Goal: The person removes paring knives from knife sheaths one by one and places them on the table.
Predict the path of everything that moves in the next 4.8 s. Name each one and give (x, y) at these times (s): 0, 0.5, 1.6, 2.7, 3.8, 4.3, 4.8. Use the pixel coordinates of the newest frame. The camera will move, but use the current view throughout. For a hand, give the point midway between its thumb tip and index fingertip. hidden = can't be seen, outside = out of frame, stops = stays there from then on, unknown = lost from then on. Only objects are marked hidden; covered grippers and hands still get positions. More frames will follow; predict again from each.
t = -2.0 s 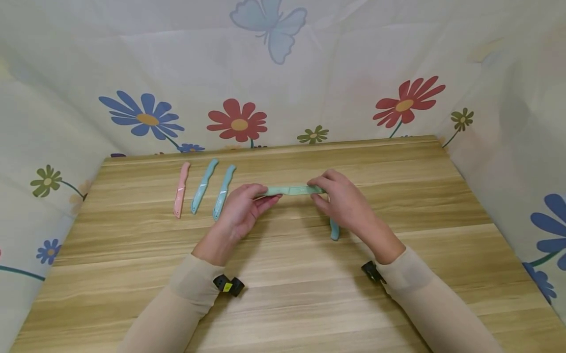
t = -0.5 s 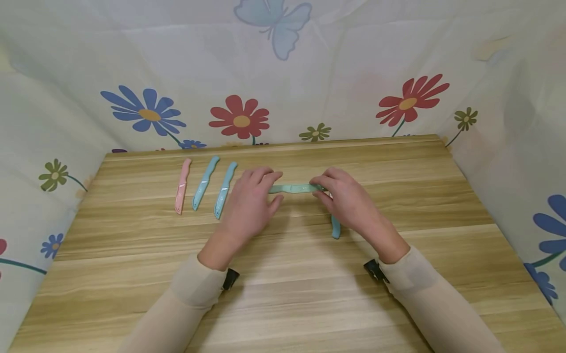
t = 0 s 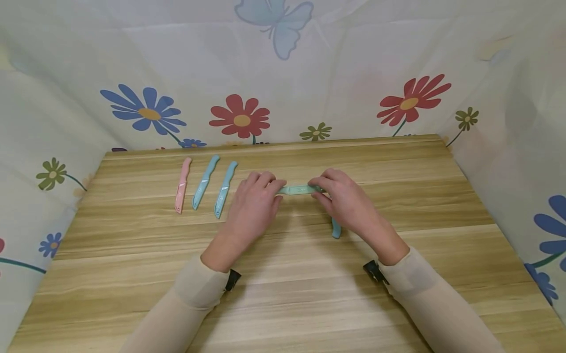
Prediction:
green-handled paring knife: (287, 190) (288, 191) (292, 199) stops
green knife sheath: (308, 189) (309, 190) (310, 199) stops
left hand: (278, 190) (277, 191) (282, 199) stops
right hand: (305, 192) (305, 193) (298, 200) stops

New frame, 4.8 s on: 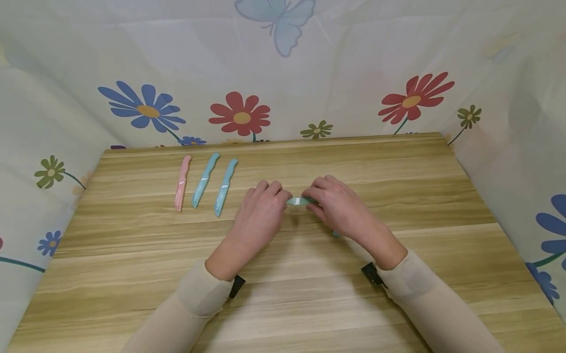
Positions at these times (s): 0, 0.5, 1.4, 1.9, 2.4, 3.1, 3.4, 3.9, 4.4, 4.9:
green-handled paring knife: (292, 201) (292, 200) (290, 200) (288, 200) (286, 200) (282, 197) (280, 197) (278, 194) (275, 192) (278, 188)
green knife sheath: (311, 201) (312, 200) (313, 200) (314, 200) (315, 199) (317, 197) (318, 196) (322, 194) (329, 189) (334, 187)
left hand: (281, 201) (280, 200) (278, 200) (276, 199) (274, 200) (269, 198) (268, 198) (266, 195) stops
right hand: (300, 203) (300, 203) (300, 202) (302, 201) (303, 201) (305, 199) (306, 199) (309, 197) (316, 191) (322, 188)

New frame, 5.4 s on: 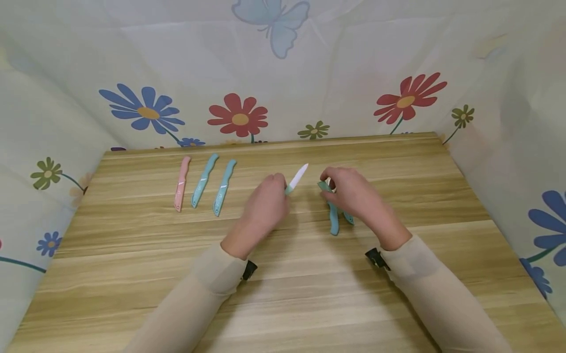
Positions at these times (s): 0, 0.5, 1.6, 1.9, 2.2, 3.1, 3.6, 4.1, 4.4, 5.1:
green-handled paring knife: (289, 189) (299, 195) (310, 201) (311, 199) (312, 201) (308, 204) (307, 211) stops
green knife sheath: (327, 188) (324, 200) (320, 217) (321, 216) stops
left hand: (279, 193) (289, 195) (301, 201) (302, 201) (303, 201) (296, 198) (283, 193) (257, 184) (243, 177) (227, 164)
right hand: (314, 188) (312, 193) (313, 201) (313, 200) (313, 197) (310, 194) (304, 192) (296, 192) (288, 193) (279, 197)

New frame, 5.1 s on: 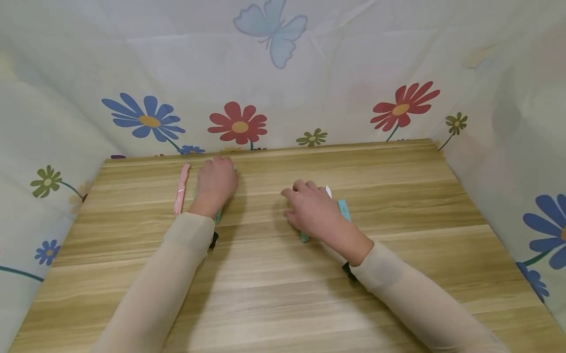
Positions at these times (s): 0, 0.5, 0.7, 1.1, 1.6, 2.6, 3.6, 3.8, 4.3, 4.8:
blue-handled paring knife: hidden hidden hidden (234, 190) (242, 194) (250, 182) (268, 185) (271, 185) (279, 187) (282, 190)
blue knife sheath: (218, 215) (222, 210) (224, 209) (239, 209) (248, 207) (261, 196) (287, 192) (292, 193) (300, 190) (303, 189)
left hand: (227, 170) (227, 172) (228, 172) (230, 175) (231, 177) (237, 166) (246, 171) (247, 172) (254, 180) (257, 185)
right hand: (279, 203) (278, 204) (276, 204) (264, 204) (248, 217) (264, 203) (287, 198) (291, 196) (299, 191) (301, 191)

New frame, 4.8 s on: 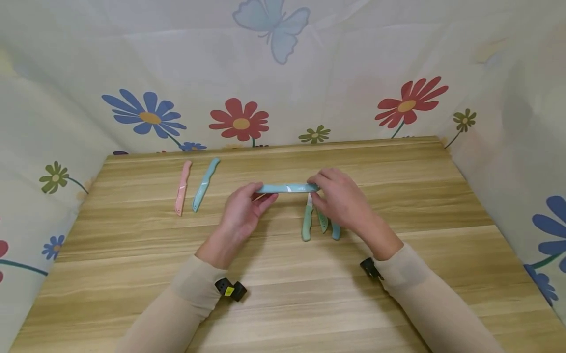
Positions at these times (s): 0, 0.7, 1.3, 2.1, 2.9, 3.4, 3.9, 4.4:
blue-handled paring knife: (284, 188) (285, 189) (285, 187) (286, 189) (286, 192) (288, 194) (291, 200) (292, 202)
blue knife sheath: (305, 188) (306, 188) (306, 185) (306, 188) (306, 191) (308, 193) (308, 200) (307, 203)
left hand: (259, 183) (259, 185) (265, 174) (279, 190) (276, 194) (276, 196) (278, 200) (281, 203)
right hand: (303, 189) (305, 190) (307, 188) (306, 189) (305, 193) (302, 194) (297, 200) (297, 203)

